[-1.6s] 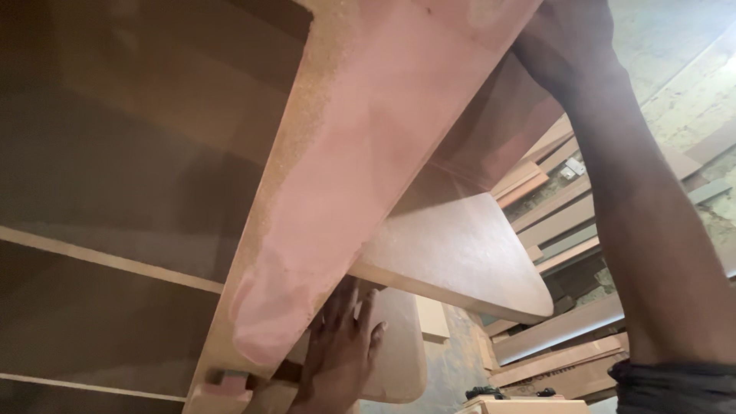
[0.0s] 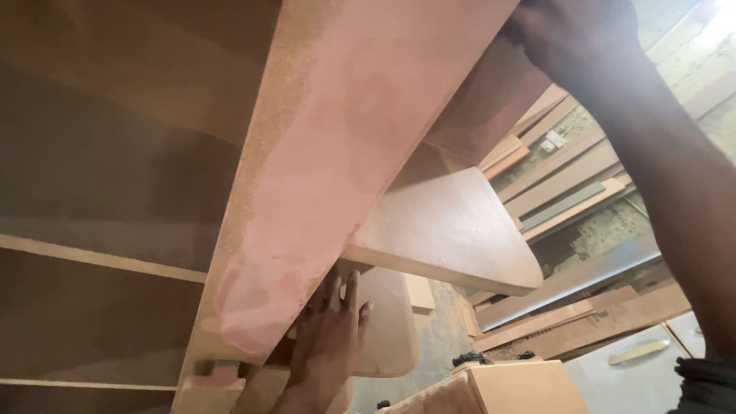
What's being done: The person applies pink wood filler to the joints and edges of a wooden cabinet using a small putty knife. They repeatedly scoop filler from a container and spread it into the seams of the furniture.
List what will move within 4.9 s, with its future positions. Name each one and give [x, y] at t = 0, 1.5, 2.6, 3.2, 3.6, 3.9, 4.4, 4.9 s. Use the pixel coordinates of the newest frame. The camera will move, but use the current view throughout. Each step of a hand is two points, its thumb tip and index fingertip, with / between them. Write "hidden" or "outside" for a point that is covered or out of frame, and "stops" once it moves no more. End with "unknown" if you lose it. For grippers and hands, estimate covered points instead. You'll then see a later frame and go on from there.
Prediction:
small flat putty knife: hidden hidden hidden hidden hidden [455, 143] [534, 378] outside
left hand: [367, 310]/[348, 272] [370, 310]/[352, 271] [368, 306]/[346, 269] [369, 306]/[343, 268] [372, 306]/[349, 269] [367, 303]/[346, 271] [348, 296]/[348, 272] outside

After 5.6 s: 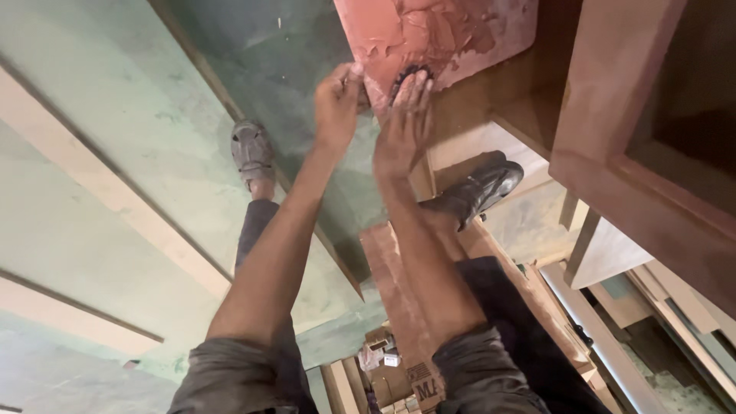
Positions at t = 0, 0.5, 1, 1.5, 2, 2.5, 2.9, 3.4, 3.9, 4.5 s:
small flat putty knife: [407, 83] [426, 21] outside outside outside outside outside outside [590, 222] outside
left hand: [356, 69]/[370, 78] [350, 58]/[360, 69] [365, 45]/[366, 51] [365, 51]/[363, 53] [362, 53]/[358, 44] [306, 142]/[306, 144] [273, 153]/[276, 148] [281, 171]/[280, 160] [236, 237]/[232, 211] outside
right hand: [397, 102]/[413, 74] [427, 106]/[434, 59] outside outside outside outside outside outside [616, 255]/[638, 210] outside

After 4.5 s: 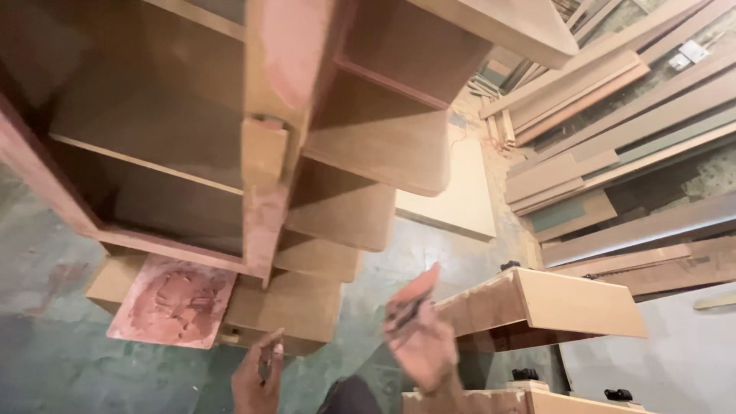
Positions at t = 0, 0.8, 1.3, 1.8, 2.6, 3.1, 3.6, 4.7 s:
small flat putty knife: [412, 300] [539, 36] [549, 55] [518, 47] [502, 103] [537, 66] [506, 81] [533, 90]
left hand: [278, 344]/[276, 329] [478, 121]/[468, 89] [465, 125]/[455, 95] [455, 130]/[451, 102] [454, 127]/[459, 94] [457, 126]/[455, 96] [457, 117]/[457, 90] [449, 121]/[448, 92]
right hand: [427, 309]/[417, 296] [528, 59]/[528, 42] [531, 79]/[532, 57] [508, 62]/[506, 46] [496, 118]/[493, 106] [536, 75]/[530, 60] [512, 92]/[503, 79] [530, 106]/[522, 88]

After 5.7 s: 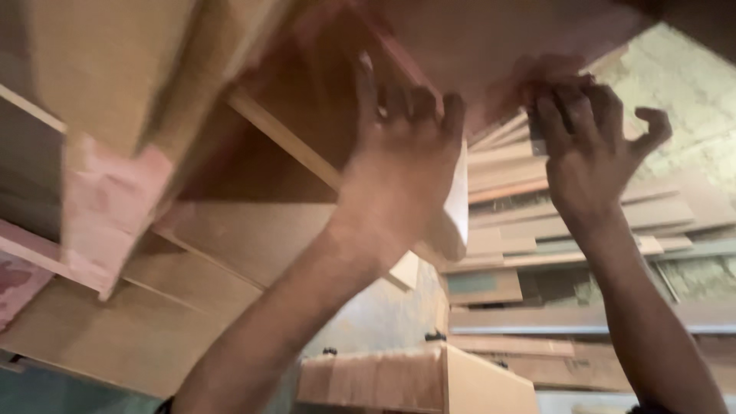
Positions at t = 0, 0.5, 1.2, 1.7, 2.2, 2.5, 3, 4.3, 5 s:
small flat putty knife: [550, 106] [500, 15] outside outside [495, 6] [474, 8] [439, 12] [571, 204] [434, 289]
left hand: [434, 147]/[437, 101] [430, 136]/[431, 89] [425, 136]/[431, 87] [433, 145]/[434, 93] [434, 146]/[427, 89] [433, 151]/[426, 103] [429, 147]/[432, 93] [479, 188]/[438, 80] [447, 361]/[425, 311]
right hand: [550, 120]/[545, 106] [516, 29]/outside [497, 2]/outside outside [485, 10]/outside outside [443, 38]/[445, 20] [585, 206]/[577, 183] [448, 289]/[429, 278]

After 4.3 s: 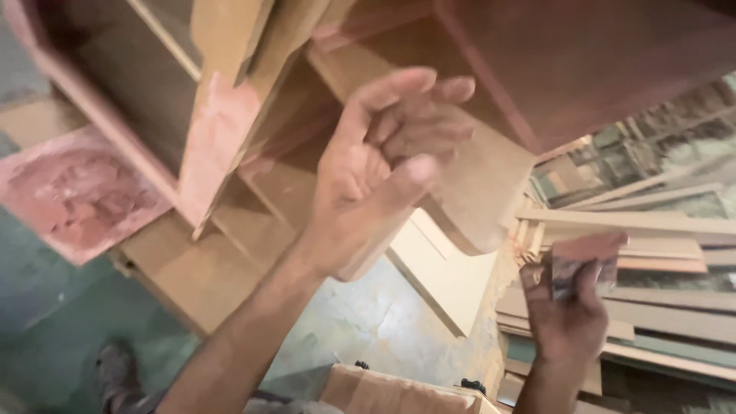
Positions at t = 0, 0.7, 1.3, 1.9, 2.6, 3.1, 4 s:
small flat putty knife: [585, 265] [431, 314] [481, 211] [529, 152] [539, 147] [488, 150] [498, 184]
left hand: [432, 177]/[417, 93] [411, 364]/[401, 308] [411, 249]/[407, 204] [397, 196]/[386, 165] [393, 196]/[383, 169] [385, 192]/[375, 162] [384, 190]/[376, 165]
right hand: [599, 268]/[596, 246] [444, 317]/[430, 303] [495, 224]/[491, 203] [519, 161]/[521, 146] [529, 165]/[542, 144] [483, 171]/[493, 146] [488, 196]/[487, 181]

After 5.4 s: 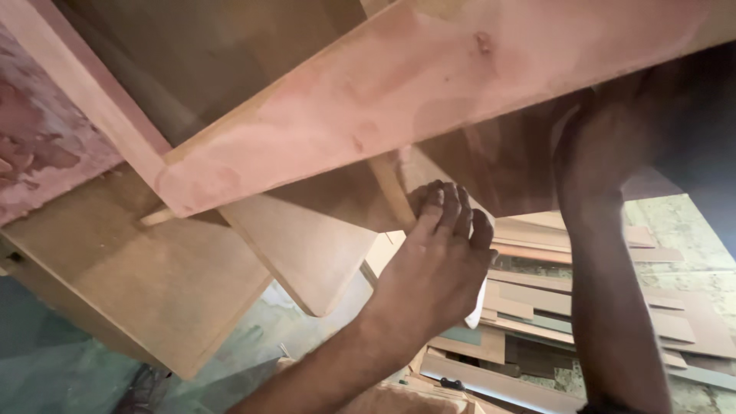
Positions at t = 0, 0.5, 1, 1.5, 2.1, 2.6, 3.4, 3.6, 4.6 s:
small flat putty knife: hidden hidden hidden [520, 159] [500, 135] [517, 146] [502, 124] [509, 128] [539, 140]
left hand: [489, 259]/[467, 207] [477, 263]/[465, 216] [473, 255]/[464, 203] [473, 268]/[464, 205] [478, 257]/[469, 217] [477, 269]/[466, 223] [466, 254]/[455, 235] [468, 253]/[452, 235] [469, 259]/[456, 217]
right hand: [589, 107]/[620, 73] [559, 120]/[594, 82] [577, 92]/[592, 61] [527, 168]/[528, 136] [504, 126]/[498, 104] [516, 182]/[511, 150] [480, 154]/[481, 116] [465, 138]/[464, 99] [530, 180]/[525, 153]

